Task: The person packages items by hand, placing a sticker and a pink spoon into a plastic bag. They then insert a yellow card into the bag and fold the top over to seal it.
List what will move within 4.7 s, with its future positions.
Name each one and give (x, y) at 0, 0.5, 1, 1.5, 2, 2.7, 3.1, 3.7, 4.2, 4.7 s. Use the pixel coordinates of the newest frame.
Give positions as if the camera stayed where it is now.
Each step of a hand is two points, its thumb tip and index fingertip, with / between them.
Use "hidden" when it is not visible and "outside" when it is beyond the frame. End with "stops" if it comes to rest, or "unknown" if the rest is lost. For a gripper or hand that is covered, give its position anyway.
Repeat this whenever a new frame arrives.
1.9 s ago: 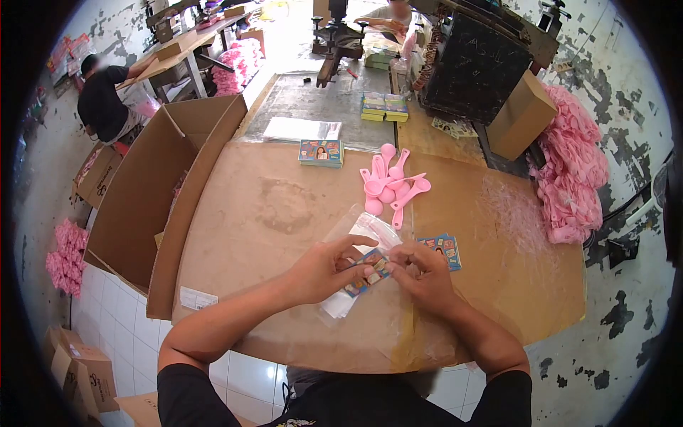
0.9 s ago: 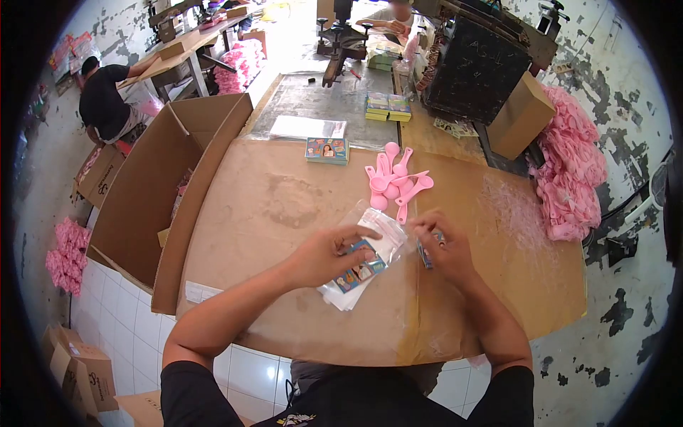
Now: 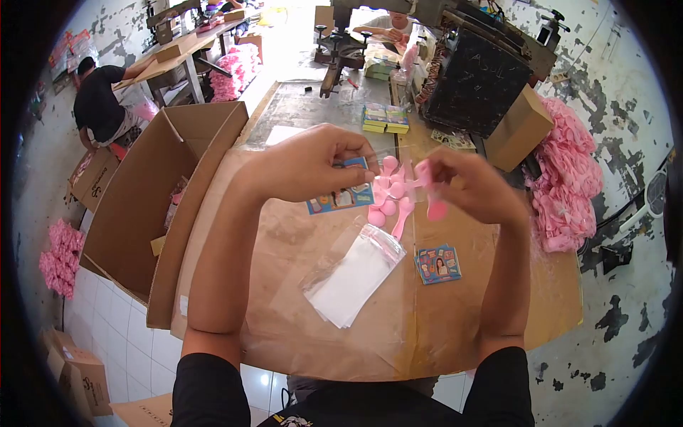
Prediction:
clear plastic bag: (347, 186) (358, 199) (361, 203) (364, 202) (367, 204) (373, 204) (382, 204) (384, 207) (393, 206) (401, 202)
blue picture card with yellow back: (339, 188) (357, 198) (361, 201) (364, 200) (368, 202) (373, 202) (382, 202) (383, 206) (392, 209) (397, 215)
pink plastic spoon: (430, 190) (441, 158) (436, 154) (429, 159) (437, 154) (432, 162) (442, 154) (434, 156) (392, 208) (395, 193)
left hand: (367, 182)/(367, 174) (380, 196)/(385, 180) (385, 191)/(392, 177) (390, 191)/(394, 178) (394, 191)/(398, 179) (401, 190)/(405, 181) (406, 187)/(409, 179) (408, 183)/(411, 182) (413, 179)/(422, 181) (411, 199)/(422, 169)
right hand: (432, 190)/(426, 170) (449, 151)/(459, 109) (444, 144)/(455, 109) (440, 146)/(449, 114) (445, 142)/(454, 112) (441, 149)/(448, 115) (450, 144)/(458, 110) (442, 144)/(449, 114) (459, 160)/(441, 150) (443, 172)/(439, 163)

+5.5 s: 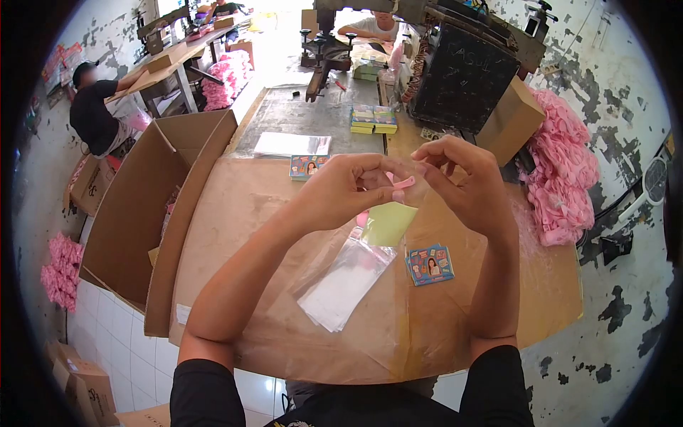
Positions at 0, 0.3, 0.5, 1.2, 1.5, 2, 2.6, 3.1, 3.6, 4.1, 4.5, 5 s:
clear plastic bag: (387, 217) (386, 219) (385, 217) (366, 223) (367, 225) (368, 226) (367, 228) (364, 229) (367, 229) (365, 232) (361, 229) (355, 233)
blue picture card with yellow back: (387, 224) (385, 227) (384, 222) (366, 228) (365, 232) (367, 232) (365, 236) (362, 236) (363, 237) (360, 240) (357, 237) (351, 239)
left hand: (399, 198)/(402, 178) (400, 184)/(408, 172) (397, 184)/(404, 169) (388, 196)/(390, 177) (391, 202)/(388, 188) (387, 199)/(391, 186) (387, 202)/(394, 181) (384, 200)/(387, 192) (384, 201)/(393, 184) (385, 205)/(390, 189) (382, 201)/(383, 192) (382, 203)/(389, 188)
right hand: (424, 168)/(420, 156) (428, 170)/(424, 158) (424, 163)/(423, 151) (401, 175)/(403, 170) (400, 170)/(404, 166) (402, 178)/(404, 171) (405, 170)/(410, 165) (398, 178)/(402, 174) (402, 185)/(404, 172) (404, 180)/(405, 173) (397, 187)/(399, 179) (403, 180)/(408, 174)

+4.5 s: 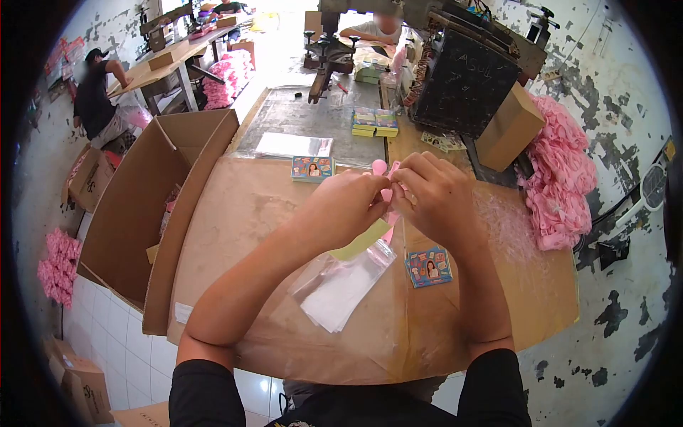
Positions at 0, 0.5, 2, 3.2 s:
clear plastic bag: (363, 231) (357, 234) (368, 207) (359, 274)
blue picture card with yellow back: (359, 238) (353, 240) (368, 214) (359, 282)
pink plastic spoon: hidden hidden (372, 212) (360, 292)
left hand: (384, 203)/(386, 194) (384, 206)/(391, 190) (381, 176)/(382, 161) (342, 247)/(350, 243)
right hand: (399, 190)/(402, 182) (405, 183)/(410, 178) (524, 237)/(522, 226) (370, 265)/(360, 248)

